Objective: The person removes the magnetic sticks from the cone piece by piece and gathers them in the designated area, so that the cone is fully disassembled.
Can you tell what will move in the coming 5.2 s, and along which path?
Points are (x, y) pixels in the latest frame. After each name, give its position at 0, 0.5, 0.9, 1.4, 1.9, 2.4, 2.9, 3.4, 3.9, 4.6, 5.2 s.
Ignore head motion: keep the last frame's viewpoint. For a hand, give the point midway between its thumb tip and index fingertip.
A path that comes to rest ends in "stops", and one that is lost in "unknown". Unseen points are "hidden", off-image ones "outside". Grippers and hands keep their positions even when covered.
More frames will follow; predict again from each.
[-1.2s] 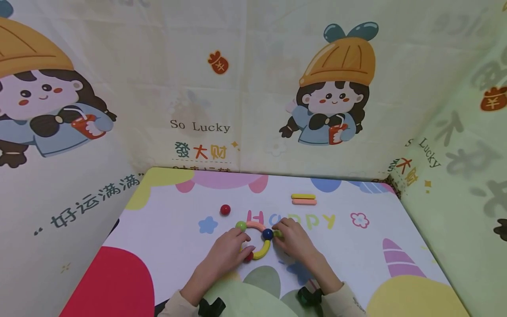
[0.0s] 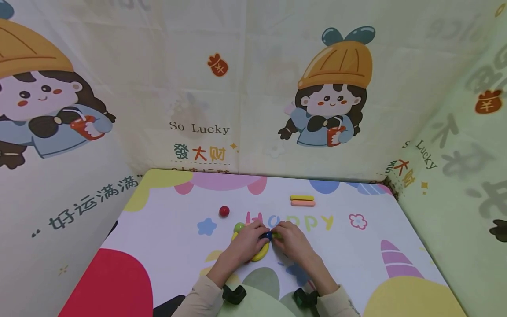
green straight magnetic stick: (280, 237) (280, 235) (284, 235) (287, 235) (288, 234) (297, 217) (299, 210) (299, 207) (300, 207) (305, 207) (305, 207)
right hand: (271, 239) (273, 238) (278, 238) (287, 239) (290, 238) (299, 220) (301, 211) (302, 209) (303, 208) (287, 215) (263, 227)

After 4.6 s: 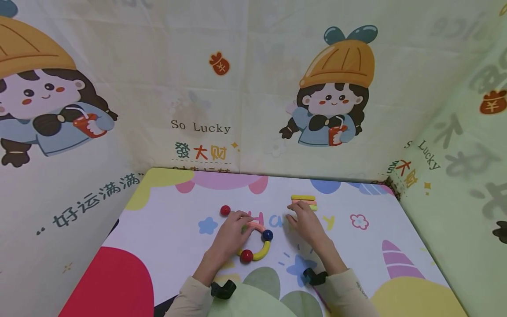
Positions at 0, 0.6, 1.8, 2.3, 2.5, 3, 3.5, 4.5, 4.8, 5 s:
pink curved magnetic stick: (257, 225) (257, 225) hidden hidden hidden (262, 226) (277, 224) (281, 247) stops
blue magnetic ball: (268, 235) (268, 235) hidden hidden hidden (273, 247) (273, 246) (268, 247) stops
red magnetic ball: (246, 256) (246, 256) (251, 261) (250, 262) (249, 262) (248, 260) (245, 255) (239, 250) stops
yellow curved magnetic stick: (236, 239) (236, 239) (243, 252) (243, 253) (243, 254) (241, 255) (234, 254) (225, 255) stops
green magnetic ball: (241, 228) (242, 228) (247, 230) (247, 231) (246, 230) (241, 231) (227, 232) (211, 240) stops
left hand: (253, 228) (245, 229) (250, 234) (249, 234) (249, 234) (243, 233) (228, 233) (213, 240) stops
right hand: (288, 215) (264, 227) (249, 232) (249, 232) (249, 232) (259, 230) (272, 227) (287, 239) stops

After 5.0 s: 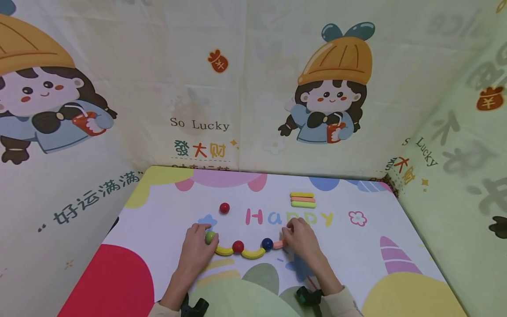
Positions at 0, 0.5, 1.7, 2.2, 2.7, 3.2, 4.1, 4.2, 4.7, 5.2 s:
pink curved magnetic stick: (280, 244) (280, 244) hidden (280, 243) (281, 242) (285, 242) (301, 223) (306, 222) (317, 217) (319, 217)
left hand: (212, 234) (233, 228) (270, 247) stops
right hand: (286, 232) (279, 235) (273, 248) (278, 246) (280, 245) (286, 246) (303, 227) (307, 225) (318, 221) (321, 220)

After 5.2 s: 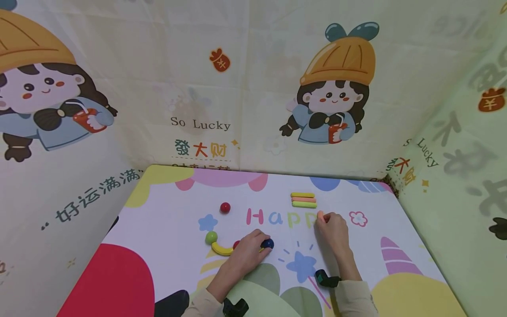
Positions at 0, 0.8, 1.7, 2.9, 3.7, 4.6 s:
blue magnetic ball: (268, 244) (268, 244) (268, 244) (269, 244) (277, 234) (318, 201)
right hand: (323, 220) (316, 218) (275, 240) (265, 248) (273, 239) (316, 203)

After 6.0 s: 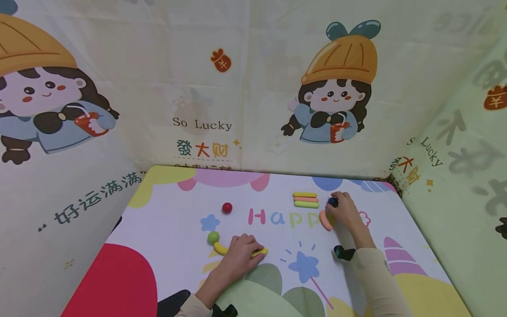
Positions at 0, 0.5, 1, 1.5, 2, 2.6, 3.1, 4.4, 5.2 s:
yellow curved magnetic stick: (259, 253) (259, 253) (259, 255) (257, 255) (261, 254) (268, 253) (268, 252) (272, 252) (276, 251)
red magnetic ball: hidden hidden hidden (241, 248) (245, 247) (256, 246) stops
yellow curved magnetic stick: (221, 250) (221, 250) (221, 250) (230, 251) (238, 251) (250, 252) stops
green magnetic ball: (213, 238) (213, 238) (213, 238) (213, 238) (217, 239) (226, 242) stops
left hand: (265, 256) (264, 256) (257, 250) (245, 252) (248, 250) (259, 250) stops
right hand: (331, 202) (333, 201) (329, 199) (315, 209) (298, 222) (271, 247) (264, 257) (267, 256) (272, 254)

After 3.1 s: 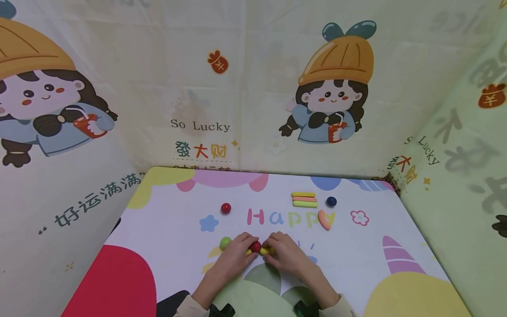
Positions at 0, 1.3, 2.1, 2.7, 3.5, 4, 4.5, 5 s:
yellow curved magnetic stick: (266, 252) (270, 252) (274, 250) (293, 225) (302, 217) (311, 214) (312, 216) (314, 217)
right hand: (263, 256) (266, 256) (271, 253) (291, 227) (301, 219) (311, 215) (314, 215) (306, 215)

